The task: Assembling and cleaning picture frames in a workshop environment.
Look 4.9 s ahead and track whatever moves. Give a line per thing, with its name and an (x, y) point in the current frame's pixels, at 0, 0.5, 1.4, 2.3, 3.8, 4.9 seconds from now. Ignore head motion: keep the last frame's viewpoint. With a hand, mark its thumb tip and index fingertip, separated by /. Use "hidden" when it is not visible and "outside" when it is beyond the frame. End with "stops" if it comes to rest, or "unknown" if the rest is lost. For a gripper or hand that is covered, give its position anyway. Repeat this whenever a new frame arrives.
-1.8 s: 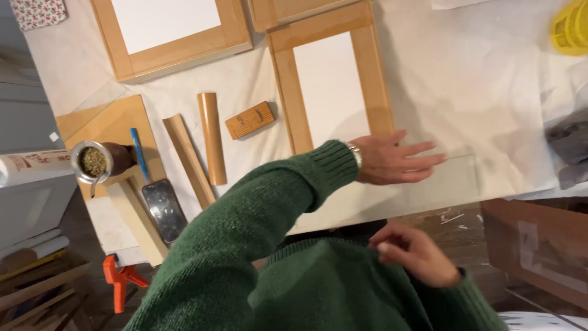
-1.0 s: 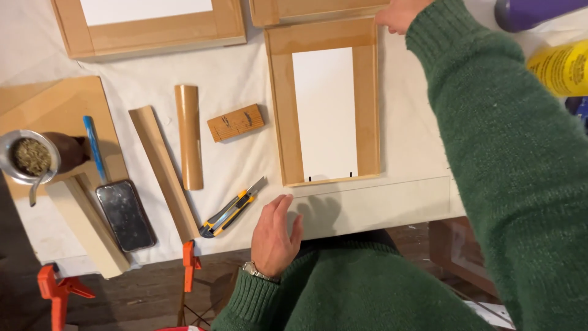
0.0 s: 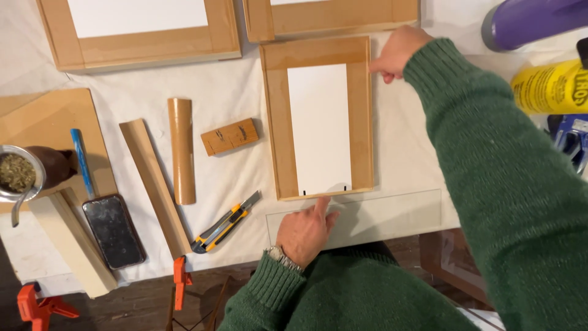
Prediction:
short brown gummed tape strip: (182, 151) (182, 151) (182, 151) (187, 137) (370, 255) (339, 213)
left hand: (333, 214)/(322, 207) (324, 222)/(316, 207) (318, 224)/(309, 205) (306, 251)/(290, 257) (326, 257)/(325, 251) (317, 226)/(311, 224)
right hand: (371, 66)/(388, 79) (378, 87)/(381, 45) (307, 74)/(306, 15) (216, 187)/(206, 175) (425, 242)/(417, 232) outside

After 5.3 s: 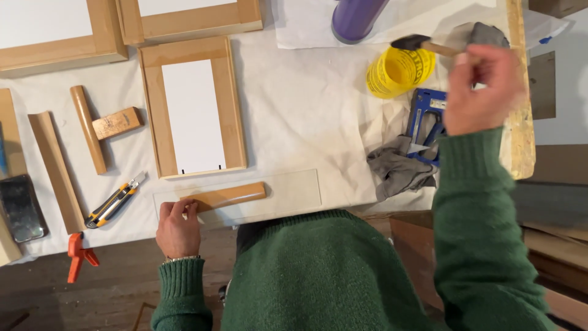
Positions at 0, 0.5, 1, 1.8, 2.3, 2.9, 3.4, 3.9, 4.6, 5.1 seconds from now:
black foam brush with wooden handle: (432, 47) (405, 54) (353, 110) (280, 189) (230, 216) (236, 204) (247, 203) (276, 199) (270, 213) (174, 221)
left hand: (193, 204)/(191, 203) (192, 207)/(190, 206) (182, 223)/(182, 217) (171, 240)/(172, 229) (185, 244)/(192, 236) (180, 246)/(183, 240) (178, 249)/(181, 244) (181, 248)/(185, 243) (183, 248)/(188, 242) (174, 267)/(165, 266)
right hand: (461, 61)/(466, 57) (407, 55)/(414, 51) unknown

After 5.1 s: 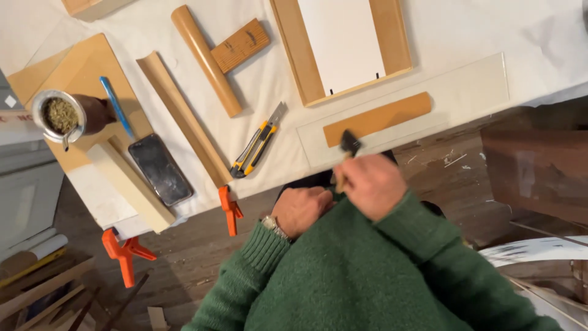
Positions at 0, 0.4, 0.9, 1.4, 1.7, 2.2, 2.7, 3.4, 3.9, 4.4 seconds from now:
short brown gummed tape strip: (378, 119) (378, 119) (378, 119) (378, 119) (378, 119) (378, 119) (378, 119) (378, 119) (378, 119) (443, 98)
black foam brush with wooden handle: (347, 156) (368, 123) (319, 155) (304, 166) (455, 113) (467, 118) outside outside hidden hidden
left hand: (334, 205)/(322, 204) (325, 210)/(316, 211) (328, 208)/(316, 208) (325, 206)/(317, 205) (330, 208)/(317, 208) (332, 201)/(319, 201) (385, 165)/(368, 171) (464, 144)/(444, 153) (439, 155)/(420, 162) (425, 157)/(407, 164)
right hand: (341, 171)/(349, 174) (354, 146)/(359, 150) (326, 158)/(335, 160) (320, 170)/(323, 164) (427, 121)/(438, 129) (468, 121)/(482, 125) outside outside (487, 97)/(465, 104) (501, 84)/(487, 92)

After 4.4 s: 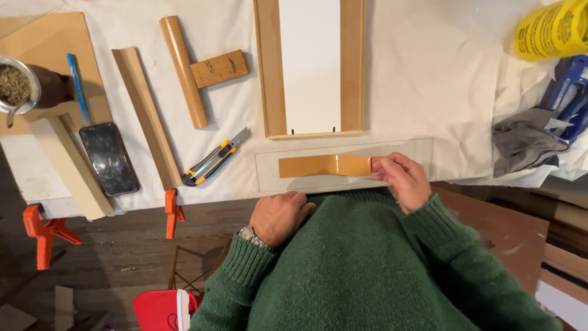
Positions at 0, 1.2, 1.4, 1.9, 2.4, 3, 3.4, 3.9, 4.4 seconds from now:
short brown gummed tape strip: (326, 165) (334, 117) (333, 119) (336, 117) (338, 121) (337, 117) stops
left hand: (312, 208)/(298, 209) (261, 138)/(254, 128) (272, 134)/(267, 124) (282, 132)/(277, 120) (281, 131)/(279, 120) (284, 130)/(281, 118) stops
right hand: (385, 162)/(376, 165) (386, 123)/(387, 120) (385, 123)/(386, 119) (383, 122)/(387, 116) (386, 127)/(392, 118) (380, 122)/(391, 117) stops

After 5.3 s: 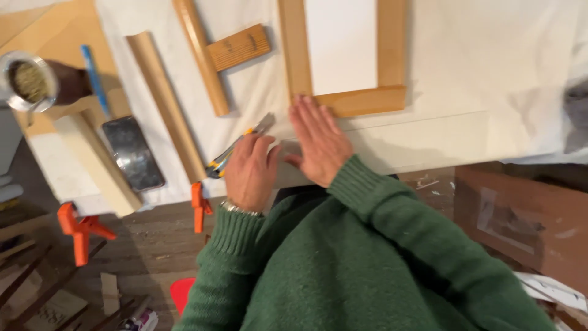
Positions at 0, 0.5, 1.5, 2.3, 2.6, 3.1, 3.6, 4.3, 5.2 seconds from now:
gray cloth rag: (577, 115) (577, 115) outside outside outside outside outside (448, 163) (401, 168)
left hand: (277, 148)/(270, 141) (281, 148)/(275, 137) (338, 138)/(320, 130) outside outside outside (524, 206)/(524, 189) (328, 117)/(329, 126) (323, 121)/(323, 130)
right hand: (287, 161)/(293, 109) (428, 136)/(480, 104) outside outside outside outside outside/(585, 187) (423, 149)/(430, 144) (390, 158)/(394, 144)

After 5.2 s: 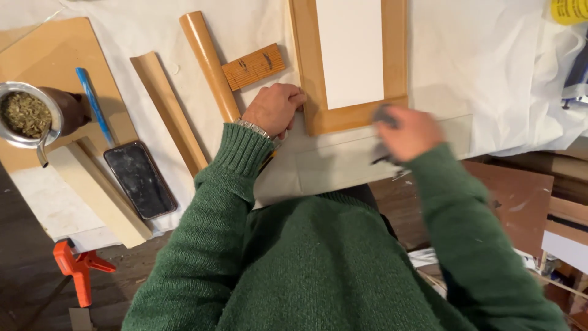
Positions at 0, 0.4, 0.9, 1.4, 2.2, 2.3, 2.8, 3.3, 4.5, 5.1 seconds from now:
gray cloth rag: (385, 131) (368, 124) (385, 122) (323, 163) (342, 162) (342, 154) (371, 113) (397, 117) (348, 123) (319, 156)
left hand: (303, 94)/(303, 105) (304, 91)/(301, 105) (307, 91)/(304, 105) (307, 93)/(304, 108) (308, 93)/(303, 101) (310, 99)/(302, 98) (300, 96)/(293, 93) (302, 85)/(294, 88) (299, 75)/(297, 92) (296, 74)/(292, 91)
right hand: (371, 128)/(374, 115) (367, 128)/(374, 118) (381, 124)/(383, 112) (328, 146)/(320, 134) (342, 155)/(341, 145) (342, 147)/(342, 133) (369, 124)/(376, 118) (398, 110)/(402, 94) (350, 138)/(353, 126) (322, 163)/(320, 144)

